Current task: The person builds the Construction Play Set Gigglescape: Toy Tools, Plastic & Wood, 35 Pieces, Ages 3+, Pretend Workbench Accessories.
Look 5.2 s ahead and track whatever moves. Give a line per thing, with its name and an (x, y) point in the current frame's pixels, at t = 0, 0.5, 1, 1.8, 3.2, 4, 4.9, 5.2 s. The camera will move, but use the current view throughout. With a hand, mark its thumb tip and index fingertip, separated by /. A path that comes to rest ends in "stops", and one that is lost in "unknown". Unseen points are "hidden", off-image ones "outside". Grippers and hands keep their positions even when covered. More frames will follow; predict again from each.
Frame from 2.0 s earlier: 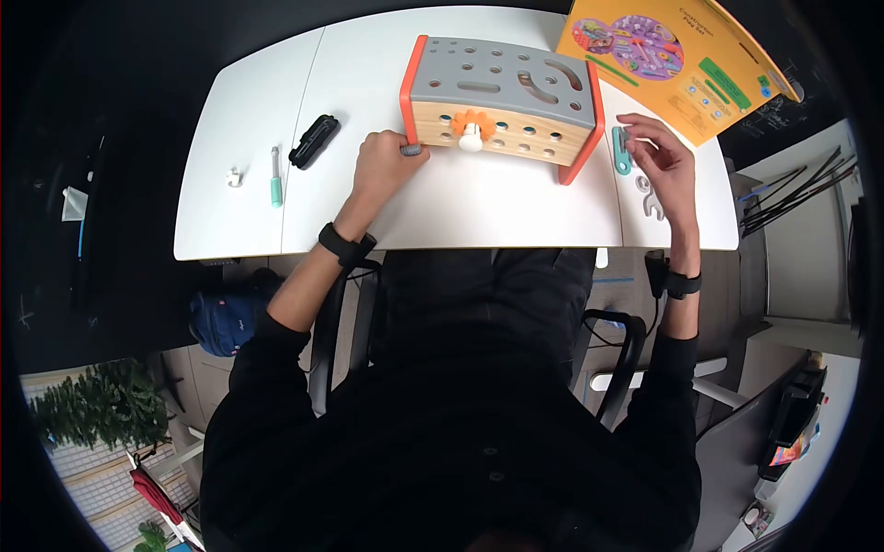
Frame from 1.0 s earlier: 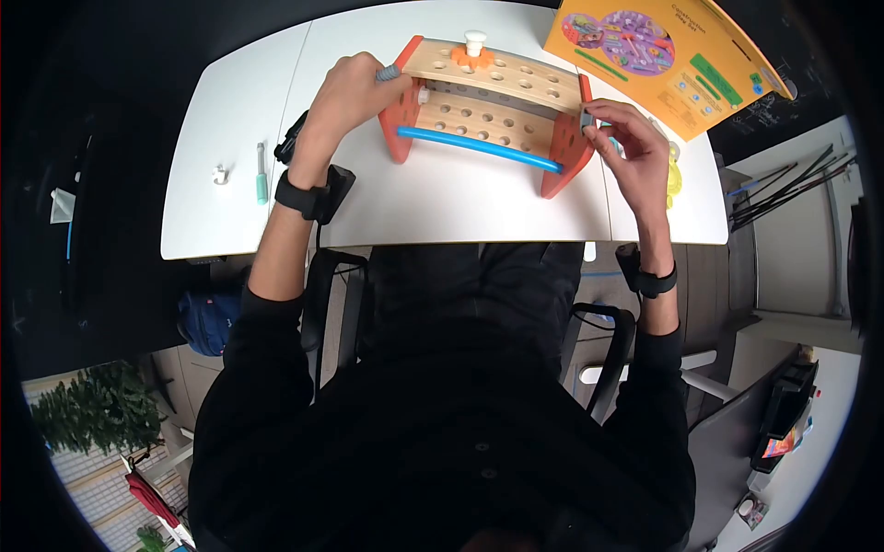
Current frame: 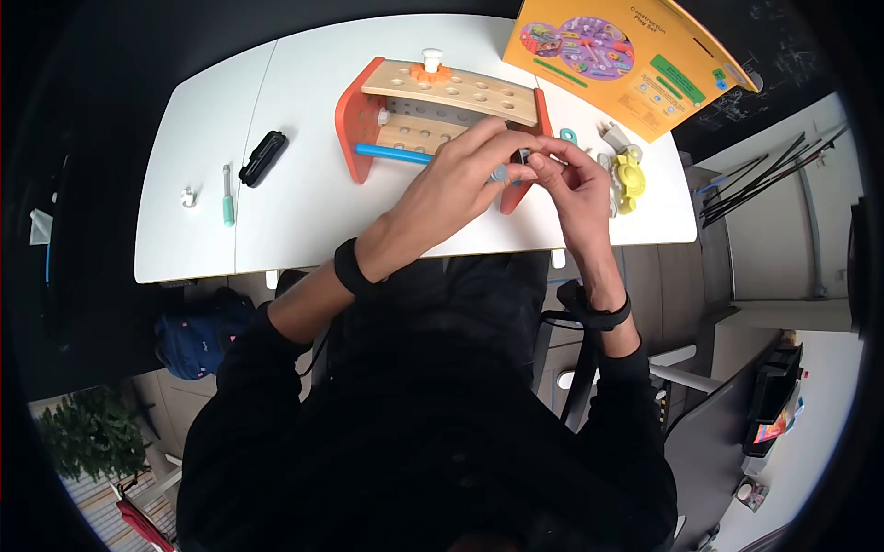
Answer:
gray toy bolt: (499, 174) (504, 151) (523, 153) (485, 65) (455, 94) stops
gray toy nut: (526, 155) (544, 128) (540, 107) (459, 123) hidden hidden hidden hidden
left hand: (524, 170)/(539, 143) (552, 149)/(542, 129) (580, 172)/(551, 102) (461, 121)/(467, 112) (468, 115)/(474, 93) (471, 108)/(478, 90) (465, 116)/(473, 97) (462, 116)/(471, 94)
right hand: (531, 153)/(530, 136) (524, 174)/(550, 123) (536, 161)/(559, 110) (520, 60)/(512, 37) (492, 81)/(476, 75) (489, 82)/(475, 72) (488, 86)/(482, 75) (486, 87)/(482, 77)

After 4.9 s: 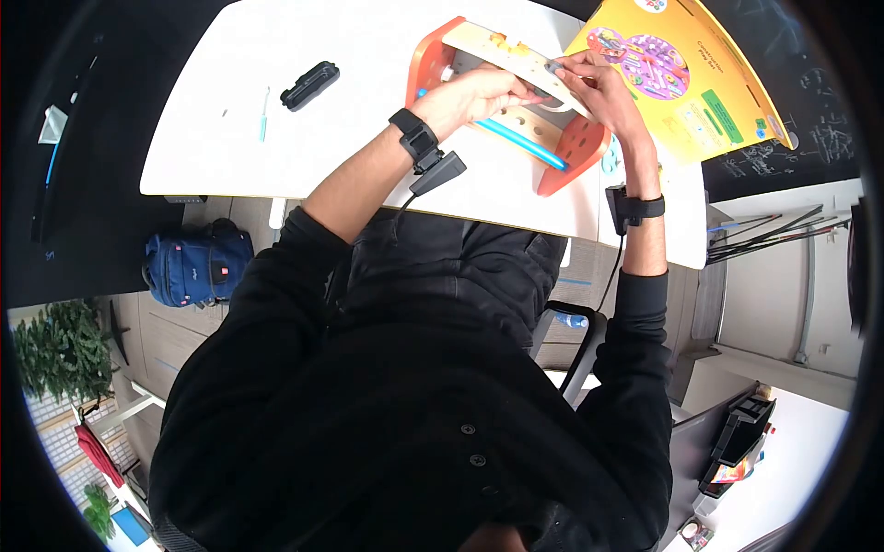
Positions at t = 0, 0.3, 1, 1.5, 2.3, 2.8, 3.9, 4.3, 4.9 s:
wooden toy workbench with gray top and orange sides: (511, 102) (511, 103) (509, 103) (510, 103) (510, 104) (511, 104) (535, 88) (536, 98) (530, 99)
gray toy bolt: (552, 66) (552, 66) (549, 66) (550, 67) (554, 66) (566, 65) (573, 103) (567, 132) (558, 137)
left hand: (527, 92)/(537, 78) (526, 91)/(537, 75) (525, 95)/(536, 80) (509, 89)/(520, 66) (517, 90)/(530, 70) (483, 56)/(505, 70) (471, 65)/(453, 23) (458, 90)/(464, 27) (510, 30)/(504, 9)
right hand: (559, 71)/(554, 60) (558, 71)/(554, 61) (558, 71)/(554, 62) (558, 71)/(554, 62) (559, 70)/(555, 63) (597, 85)/(616, 79) (595, 150)/(616, 113) (604, 150)/(625, 120) (613, 100)/(626, 83)

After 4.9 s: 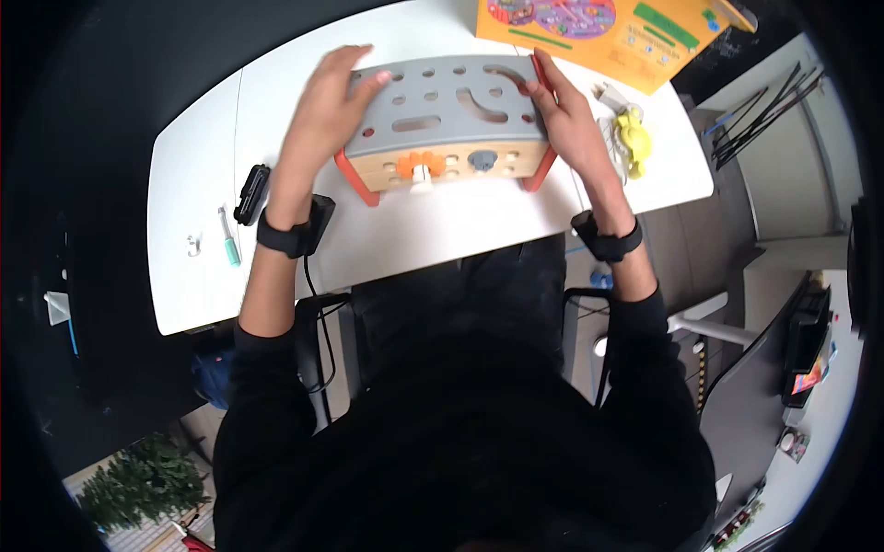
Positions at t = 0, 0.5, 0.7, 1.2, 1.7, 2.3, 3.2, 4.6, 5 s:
white toy bolt: hidden hidden hidden hidden hidden (576, 88) (535, 95) (535, 101) (537, 101)
left hand: (383, 68)/(369, 44) (403, 66)/(391, 63) (404, 65)/(394, 62) (406, 65)/(397, 63) (400, 66)/(392, 65) (401, 68)/(388, 64) (396, 65)/(377, 50) (531, 95)/(534, 63) (474, 81)/(479, 71)
right hand: (531, 78)/(539, 48) (537, 81)/(535, 47) (536, 81)/(535, 49) (575, 70)/(580, 43) (585, 135)/(582, 115) (575, 90)/(572, 67) (514, 105)/(524, 79) (542, 121)/(539, 78) (559, 113)/(551, 73)

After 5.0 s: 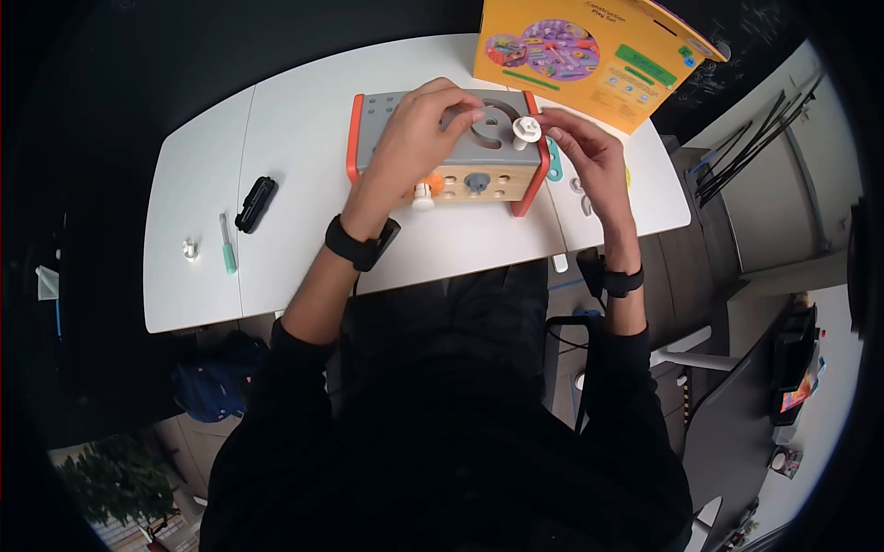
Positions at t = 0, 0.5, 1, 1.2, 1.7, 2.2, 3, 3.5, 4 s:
left hand: (473, 110)/(478, 101) (457, 109)/(469, 105) stops
right hand: (545, 141)/(540, 107) (516, 131)/(525, 80) (527, 137)/(533, 80) (528, 130)/(548, 81) (514, 158)/(538, 87) (520, 151)/(538, 87) (517, 154)/(537, 91) (516, 150)/(538, 91) (514, 164)/(535, 83)

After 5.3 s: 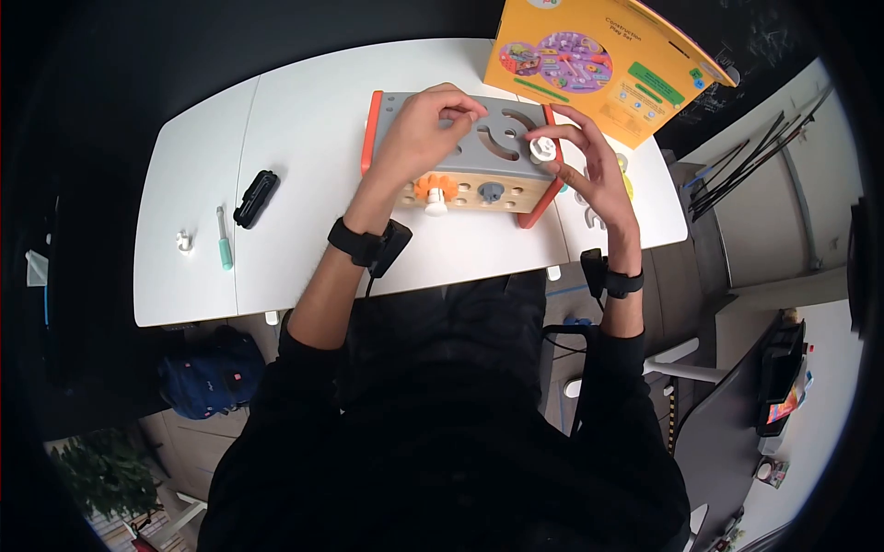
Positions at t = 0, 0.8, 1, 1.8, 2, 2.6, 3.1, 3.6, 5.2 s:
left hand: (474, 113)/(484, 110) (470, 111)/(481, 109) (471, 111)/(481, 110) (476, 112)/(486, 110) (477, 114)/(487, 112) (480, 120)/(494, 100) (331, 151)/(322, 134) (328, 188)/(313, 162) (326, 187)/(310, 165)
right hand: (544, 159)/(552, 107) (601, 122)/(584, 125) (585, 135)/(573, 133) (589, 165)/(586, 156) (567, 222)/(571, 213) (558, 242)/(560, 229) stops

